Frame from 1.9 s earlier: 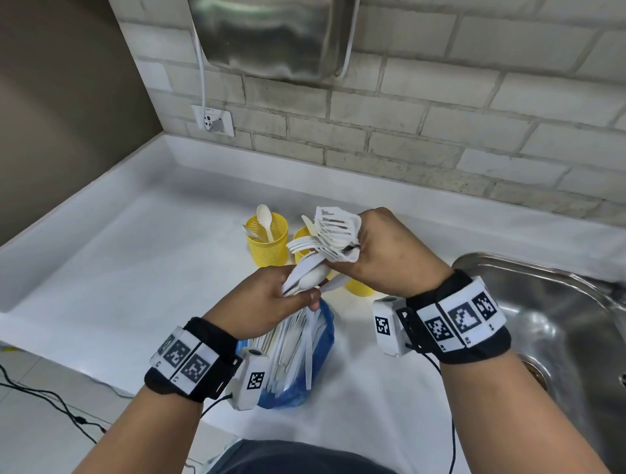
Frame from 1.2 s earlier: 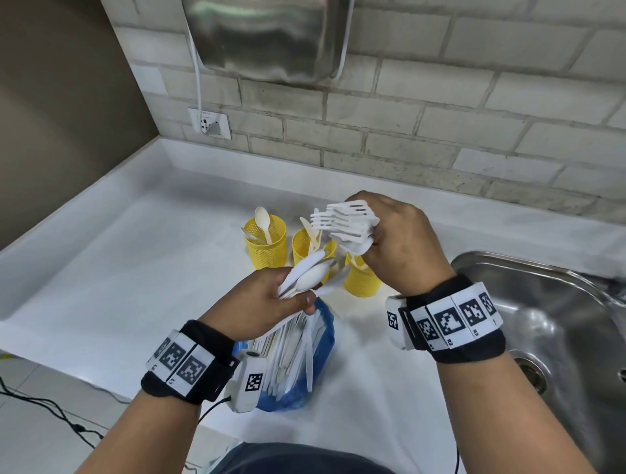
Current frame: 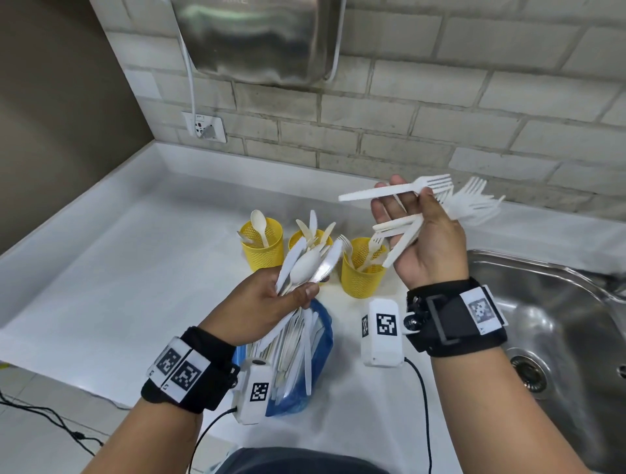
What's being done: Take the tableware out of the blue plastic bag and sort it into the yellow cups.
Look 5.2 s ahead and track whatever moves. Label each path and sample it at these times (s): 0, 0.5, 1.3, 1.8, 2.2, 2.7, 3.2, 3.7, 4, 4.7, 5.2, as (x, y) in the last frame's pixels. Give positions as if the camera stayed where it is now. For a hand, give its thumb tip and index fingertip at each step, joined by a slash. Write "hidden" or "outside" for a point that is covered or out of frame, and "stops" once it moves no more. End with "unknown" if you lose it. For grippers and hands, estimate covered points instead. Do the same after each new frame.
bunch of white plastic forks: (440, 213) (467, 222) (342, 266) (400, 241) (405, 239) (370, 253) (373, 254) (357, 249) stops
small handful of white plastic cutlery: (303, 272) (295, 263) (287, 276) (283, 273) (281, 261) stops
left hand: (314, 283)/(312, 300) (311, 260)/(317, 277) (306, 251)/(329, 255) (301, 251)/(315, 269) (298, 248)/(294, 270) (299, 252)/(294, 278) (298, 255)/(293, 281) (299, 255)/(294, 279) (298, 257)/(292, 281) (301, 256)/(297, 279) (295, 257)/(307, 275)
right hand: (420, 189)/(404, 183) (441, 190)/(425, 202) (300, 261)/(306, 260) (359, 236)/(360, 257) (376, 226)/(379, 240) (353, 252)/(364, 264) (353, 250)/(386, 226) (363, 228)/(388, 214) (365, 236)/(374, 220) (348, 265)/(370, 222) (345, 258)/(370, 218)

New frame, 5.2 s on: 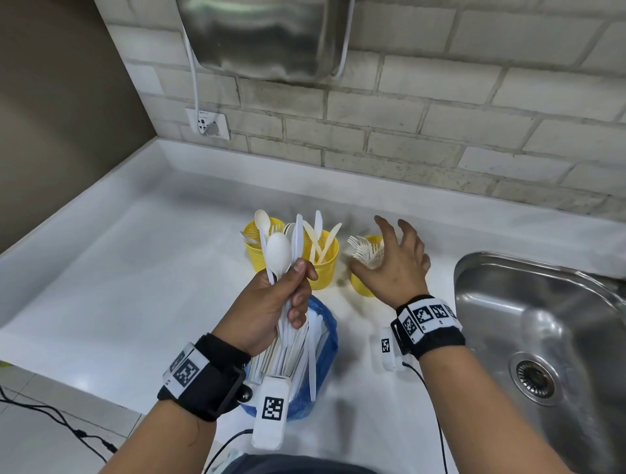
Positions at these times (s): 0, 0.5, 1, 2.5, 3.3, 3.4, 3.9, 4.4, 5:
small handful of white plastic cutlery: (283, 268) (281, 273) (254, 274) (188, 261) (187, 266) (189, 266) (192, 265) (190, 266) (188, 269)
few white plastic spoons: hidden hidden hidden hidden hidden hidden (214, 242) (286, 196) (228, 245)
left hand: (302, 261)/(313, 280) (300, 265)/(319, 285) (274, 270)/(298, 281) (209, 258)/(223, 258) (200, 262)/(212, 270) (207, 264)/(213, 271) (213, 267)/(218, 271) (211, 268)/(220, 272) (215, 270)/(223, 287)
right hand: (351, 261)/(378, 220) (304, 237)/(307, 244) (280, 234)/(283, 234) (221, 245)/(221, 239) (201, 245)/(201, 233) (204, 241)/(200, 234) (213, 240)/(207, 230) (303, 176)/(300, 175) (218, 245)/(208, 242)

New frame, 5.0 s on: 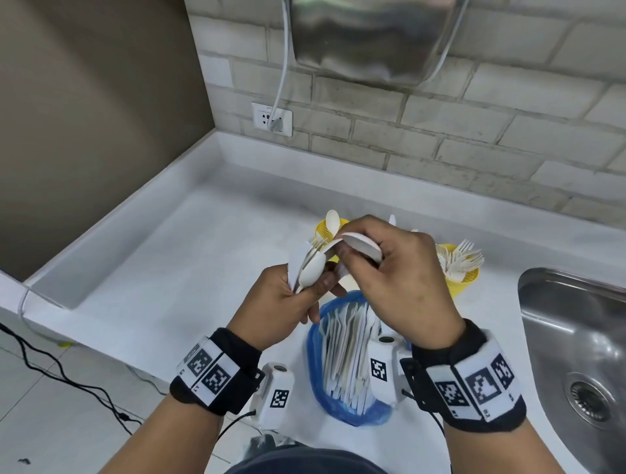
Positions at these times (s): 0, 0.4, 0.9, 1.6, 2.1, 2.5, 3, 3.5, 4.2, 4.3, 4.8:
small handful of white plastic cutlery: (307, 268) (310, 267) (311, 265) (307, 263) (307, 265) (310, 267) (298, 261) (276, 252) (271, 248) (270, 248) (283, 256)
few white plastic spoons: (360, 247) (429, 213) (445, 233) (346, 257) (371, 243) (388, 233) (419, 193) (351, 192) (337, 229) stops
few white plastic knives: hidden hidden hidden hidden hidden hidden (334, 246) (313, 235) (311, 229) (311, 229) (329, 239)
left hand: (335, 271)/(342, 289) (331, 274)/(339, 283) (332, 271)/(341, 282) (316, 279)/(321, 292) (327, 272)/(327, 291) (321, 276)/(326, 295) (312, 265)/(317, 285) (297, 254)/(304, 273) (293, 250)/(302, 265) (293, 250)/(303, 264) (308, 260)/(318, 263)
right hand: (347, 246)/(340, 243) (433, 190)/(418, 192) (408, 210)/(410, 222) (309, 270)/(324, 269) (339, 247)/(339, 262) (389, 214)/(371, 240) (400, 196)/(407, 184) (335, 205)/(340, 196) (341, 208)/(331, 196) (338, 217)/(320, 210) (329, 233)/(309, 240)

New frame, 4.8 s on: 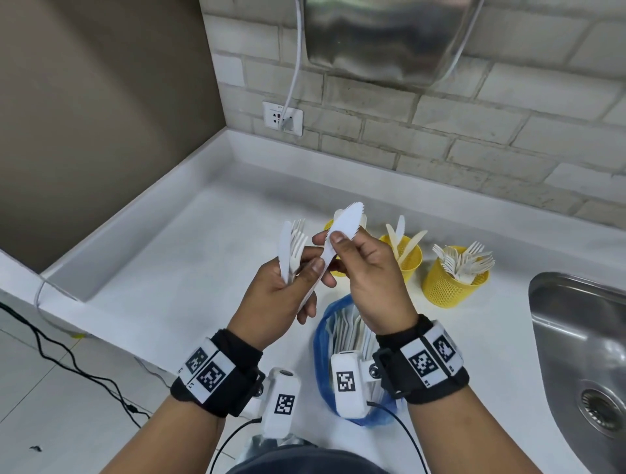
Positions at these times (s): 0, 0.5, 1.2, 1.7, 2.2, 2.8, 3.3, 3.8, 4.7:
small handful of white plastic cutlery: (292, 254) (297, 259) (316, 268) (321, 263) (303, 265) (303, 271) (326, 256) (352, 250) (438, 283)
few white plastic knives: (338, 237) (422, 240) (357, 233) (386, 235) (449, 226) (387, 247) (445, 230) (404, 235) (415, 241)
left hand: (318, 259)/(328, 262) (319, 264)/(332, 268) (327, 267)/(341, 257) (338, 276)/(343, 264) (318, 265)/(342, 277) (325, 269)/(348, 278) (329, 262)/(339, 272) (346, 266)/(356, 282) (414, 291)/(433, 311)
right hand: (339, 232)/(319, 238) (434, 220)/(421, 224) (329, 244)/(343, 259) (360, 231)/(352, 253) (418, 212)/(411, 219) (361, 237)/(355, 274) (422, 215)/(413, 241) (394, 231)/(410, 236) (449, 284)/(445, 292)

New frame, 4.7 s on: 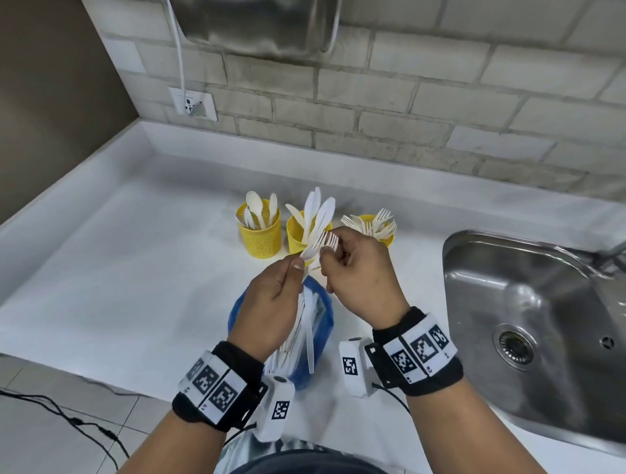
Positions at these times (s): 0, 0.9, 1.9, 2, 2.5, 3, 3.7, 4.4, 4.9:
small handful of white plastic cutlery: (317, 249) (416, 214) (384, 229) hidden hidden hidden hidden hidden hidden
large bundle of mixed white cutlery: hidden hidden hidden hidden hidden hidden (280, 322) (274, 311) (273, 312)
left hand: (295, 259)/(312, 276) (314, 252)/(317, 232) (304, 243)/(308, 238) (304, 243)/(308, 237) (305, 244)/(307, 236) (293, 245)/(296, 244) (272, 320)/(258, 313) (268, 321)/(258, 320) (273, 324)/(259, 307)
right hand: (326, 248)/(329, 257) (438, 195)/(433, 200) (377, 255)/(378, 245) (374, 260)/(374, 249) (370, 260)/(369, 256) (363, 260)/(364, 255) (295, 328)/(309, 340) (278, 319)/(291, 325) (287, 313)/(295, 316)

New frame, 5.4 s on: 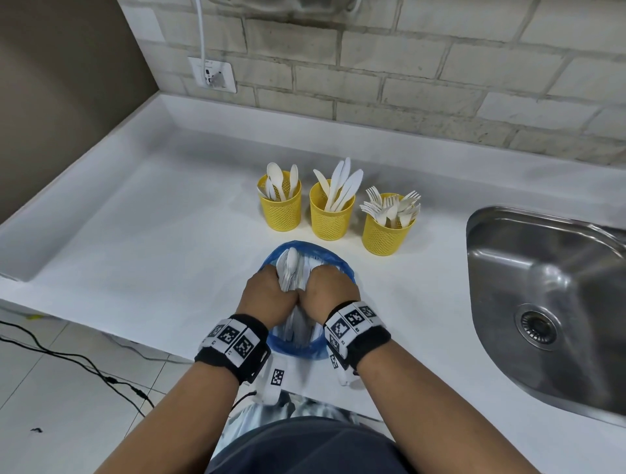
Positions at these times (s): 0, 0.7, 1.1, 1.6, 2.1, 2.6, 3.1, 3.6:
left hand: (292, 289)/(285, 284) (301, 289)/(290, 277) (301, 290)/(298, 279) (307, 302)/(293, 279) (299, 300)/(287, 280) (291, 300)/(283, 280) (293, 287)/(296, 283) (321, 290)/(316, 268)
right hand: (305, 285)/(315, 283) (307, 284)/(316, 288) (313, 290)/(318, 302) (318, 283)/(310, 295) (318, 264)/(321, 258) (302, 270)/(315, 252) (307, 257)/(317, 248) (316, 261)/(311, 252)

